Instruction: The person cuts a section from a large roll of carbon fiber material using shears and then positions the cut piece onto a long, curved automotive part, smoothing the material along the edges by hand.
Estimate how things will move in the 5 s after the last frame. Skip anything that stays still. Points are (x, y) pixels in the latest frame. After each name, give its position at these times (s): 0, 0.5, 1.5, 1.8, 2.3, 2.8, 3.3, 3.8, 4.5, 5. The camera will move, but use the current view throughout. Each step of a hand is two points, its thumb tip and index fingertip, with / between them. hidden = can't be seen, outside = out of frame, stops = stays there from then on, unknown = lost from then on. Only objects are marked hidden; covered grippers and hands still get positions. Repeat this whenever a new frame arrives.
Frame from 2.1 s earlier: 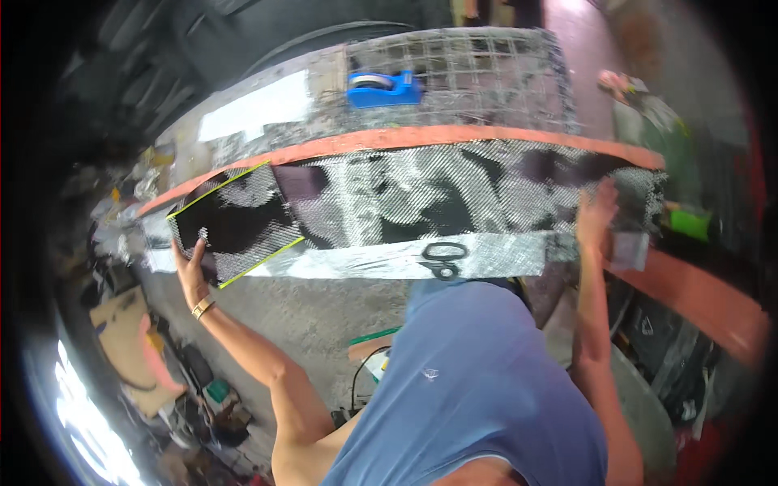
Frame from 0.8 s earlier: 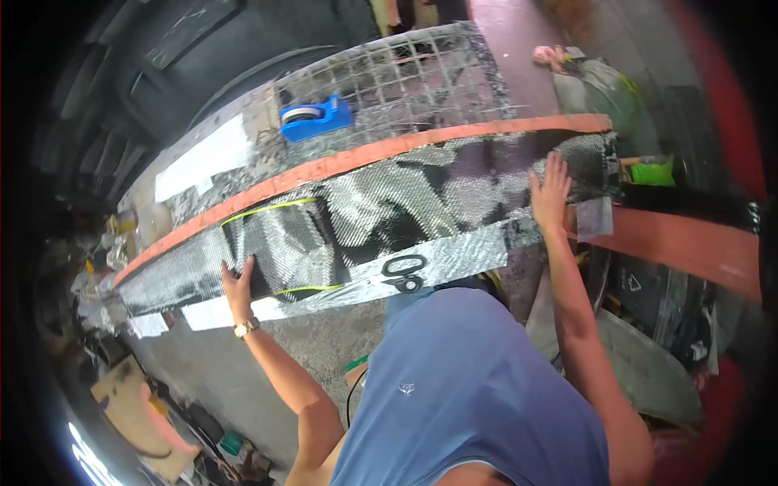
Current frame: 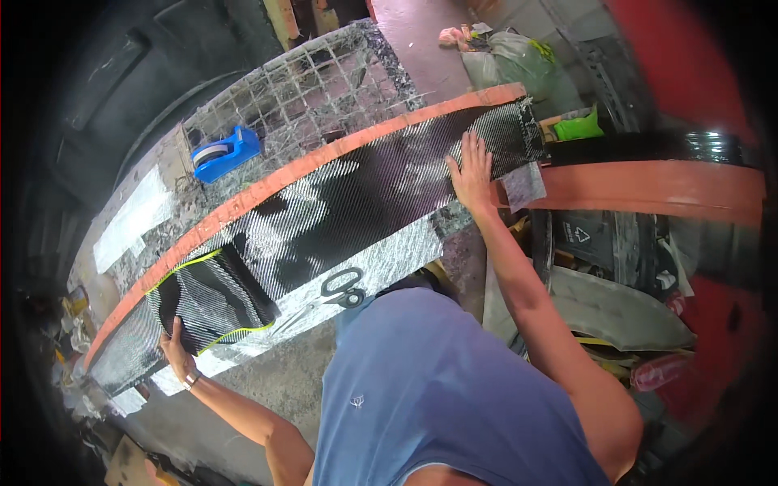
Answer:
carbon fiber sheet with yellow edges: (340, 213) (338, 210) (371, 190) (387, 182) (393, 177) (390, 178) (395, 175) (391, 181) (383, 179) (378, 182)
left hand: (176, 319)/(175, 316) (160, 300)/(149, 291) (389, 149)/(385, 125) (437, 134)/(434, 113) (447, 126)/(446, 115) (443, 127)/(445, 120) (461, 125)/(461, 120) (461, 132)/(462, 123) (433, 135)/(435, 128) (418, 141)/(422, 136)
right hand: (447, 159)/(468, 134) (447, 163)/(469, 135) (471, 153)/(494, 128) (468, 138)/(495, 122) (461, 135)/(483, 118) (461, 136)/(483, 118) (466, 138)/(487, 119) (461, 138)/(484, 120) (455, 142)/(478, 122) unknown

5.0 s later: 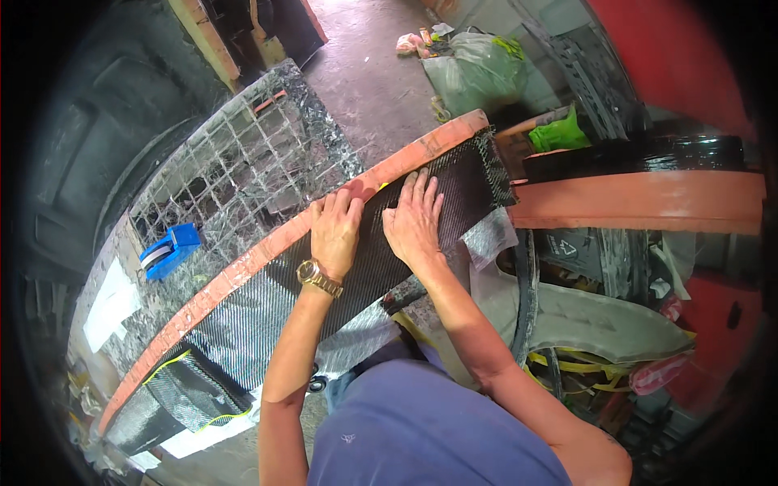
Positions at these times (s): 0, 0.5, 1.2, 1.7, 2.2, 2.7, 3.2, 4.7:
carbon fiber sheet with yellow edges: (316, 273) (314, 275) (313, 273) (309, 278) (302, 282) (294, 287) (311, 288) (371, 238)
left hand: (355, 215)/(358, 208) (355, 220)/(356, 214) (353, 222)/(349, 213) (320, 242)/(319, 236) (320, 239)/(317, 237) (315, 240)/(313, 235) (327, 248)/(322, 230) (458, 219)/(460, 176)

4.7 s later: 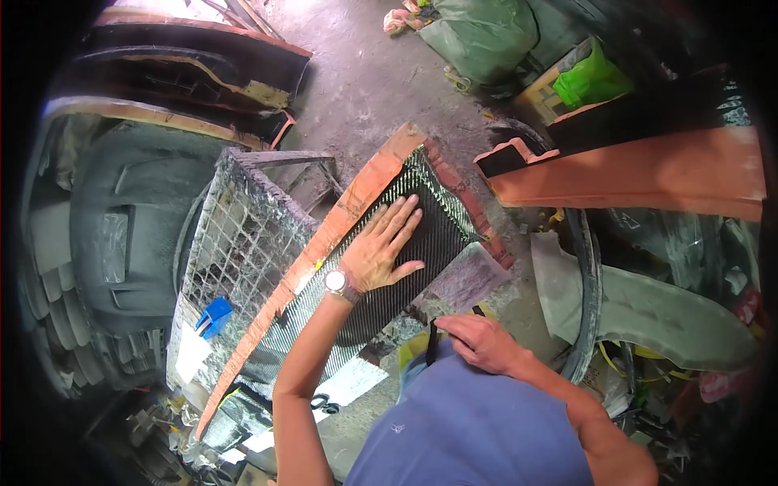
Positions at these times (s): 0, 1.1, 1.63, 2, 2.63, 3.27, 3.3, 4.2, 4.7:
carbon fiber sheet with yellow edges: (316, 318) (312, 337) (323, 332) (303, 347) (293, 354) (290, 356) (290, 356) stops
left hand: (424, 264)/(419, 211) (398, 274)/(392, 228) (443, 302)/(426, 254) (422, 313)/(385, 285) (319, 380)/(313, 381) (266, 355)/(248, 344) (267, 356)/(250, 345) (286, 404)/(281, 402) (287, 419)/(283, 419)
right hand: (454, 343)/(440, 322) (467, 333)/(452, 315) (464, 339)/(445, 324) (463, 331)/(445, 320) (398, 345)/(394, 335) (333, 357)/(322, 344) (329, 357)/(317, 343) (341, 407)/(331, 397) (334, 392)/(328, 389)

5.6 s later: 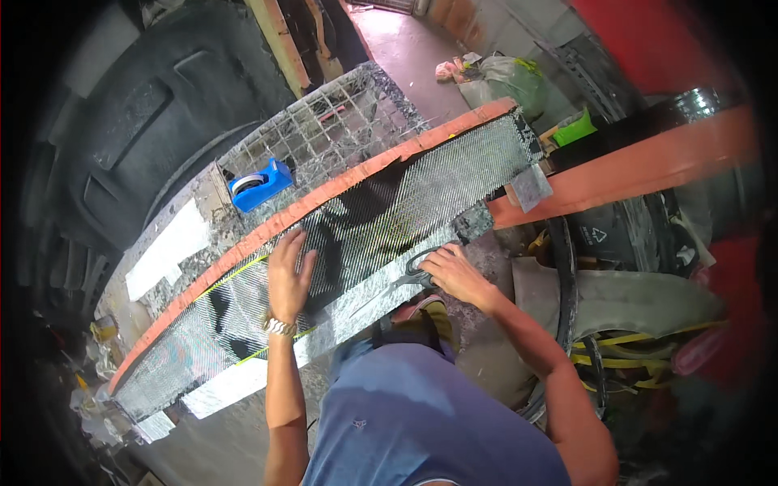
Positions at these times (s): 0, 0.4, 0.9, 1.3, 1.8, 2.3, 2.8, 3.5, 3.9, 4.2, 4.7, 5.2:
carbon fiber sheet with yellow edges: (359, 231) (374, 218) (373, 223) (373, 225) (375, 226) (373, 230) (371, 242) (372, 240) (372, 238) (365, 244) (353, 248) (346, 242)
left hand: (312, 254)/(302, 235) (351, 216)/(340, 191) (360, 215)/(351, 191) (374, 202)/(370, 175) (378, 196)/(372, 182) (358, 208)/(345, 189) (352, 224)/(352, 215) (349, 224)/(352, 209) (342, 226)/(345, 211) (334, 227)/(325, 216) (300, 252)/(291, 241) (281, 254)/(273, 236)
right hand: (435, 279)/(423, 268) (439, 240)/(427, 228) (400, 182)/(394, 166) (401, 180)/(398, 173) (399, 179)/(399, 173) (404, 182)/(399, 167) (398, 228)/(397, 192) (397, 221)/(401, 185) unknown

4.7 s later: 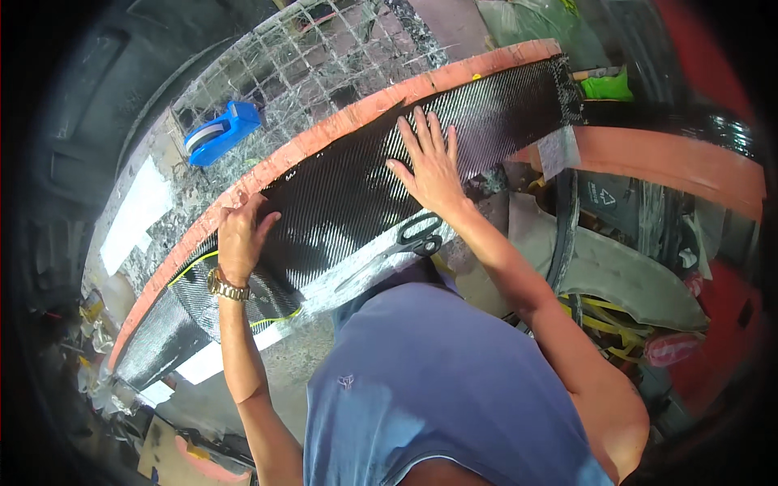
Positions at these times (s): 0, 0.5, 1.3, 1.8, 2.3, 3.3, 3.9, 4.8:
carbon fiber sheet with yellow edges: (340, 204) (332, 200) (349, 190) (347, 191) (334, 195) (334, 201) (330, 200) (337, 197)
left hand: (276, 216)/(264, 204) (253, 221)/(242, 200) (246, 228)/(235, 211) (245, 227)/(233, 212) (248, 230)/(237, 212) (247, 226)/(236, 213) (249, 224)/(237, 215) (216, 237)/(211, 234)
right hand: (390, 163)/(405, 120) (388, 160)/(404, 118) (402, 154)/(423, 113) (402, 185)/(414, 141) (362, 212)/(368, 162) (346, 226)/(355, 173) (375, 254)/(385, 202) (428, 249)/(417, 232)

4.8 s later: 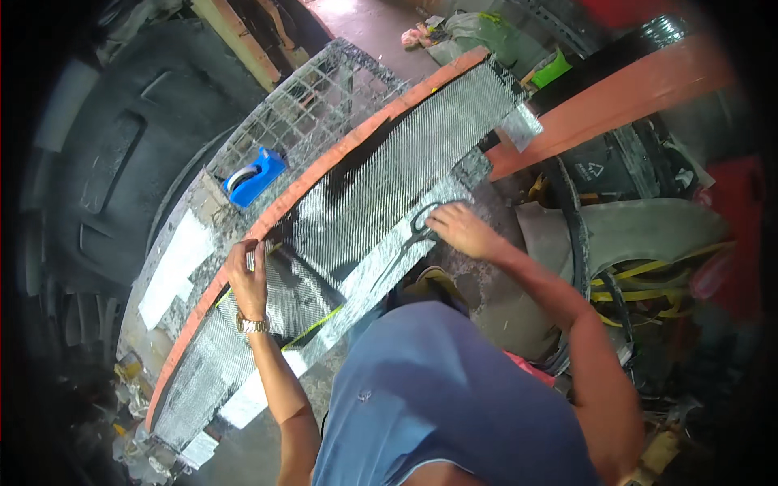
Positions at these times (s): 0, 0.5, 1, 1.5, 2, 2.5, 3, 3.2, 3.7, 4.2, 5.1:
carbon fiber sheet with yellow edges: (359, 200) (359, 200) (359, 200) (359, 200) (349, 209) (343, 216) (344, 220) (346, 216) (348, 206) (349, 197) (348, 206)
black-handled shears: (411, 239) (424, 253) (428, 311) (400, 329) (392, 318) (376, 328) (370, 330) (368, 330) (361, 330) (392, 316) (372, 288)
left hand: (259, 246)/(254, 245) (290, 310)/(289, 312) (342, 300)/(335, 294) (317, 319)/(309, 292) (340, 310)/(345, 286) (307, 308)/(313, 299) (311, 304)/(307, 298) (319, 303)/(312, 296) (317, 285)/(311, 278) (305, 276)/(294, 274) (309, 284)/(298, 278)
right hand: (443, 234)/(430, 222) (461, 244)/(451, 238) (430, 342)/(434, 332) (394, 355)/(397, 342) (387, 347)/(391, 338) (386, 353)/(386, 354) (379, 357)/(384, 360) (376, 357)/(383, 359) (369, 360)/(375, 362) (397, 341)/(388, 345) (366, 301)/(371, 314)

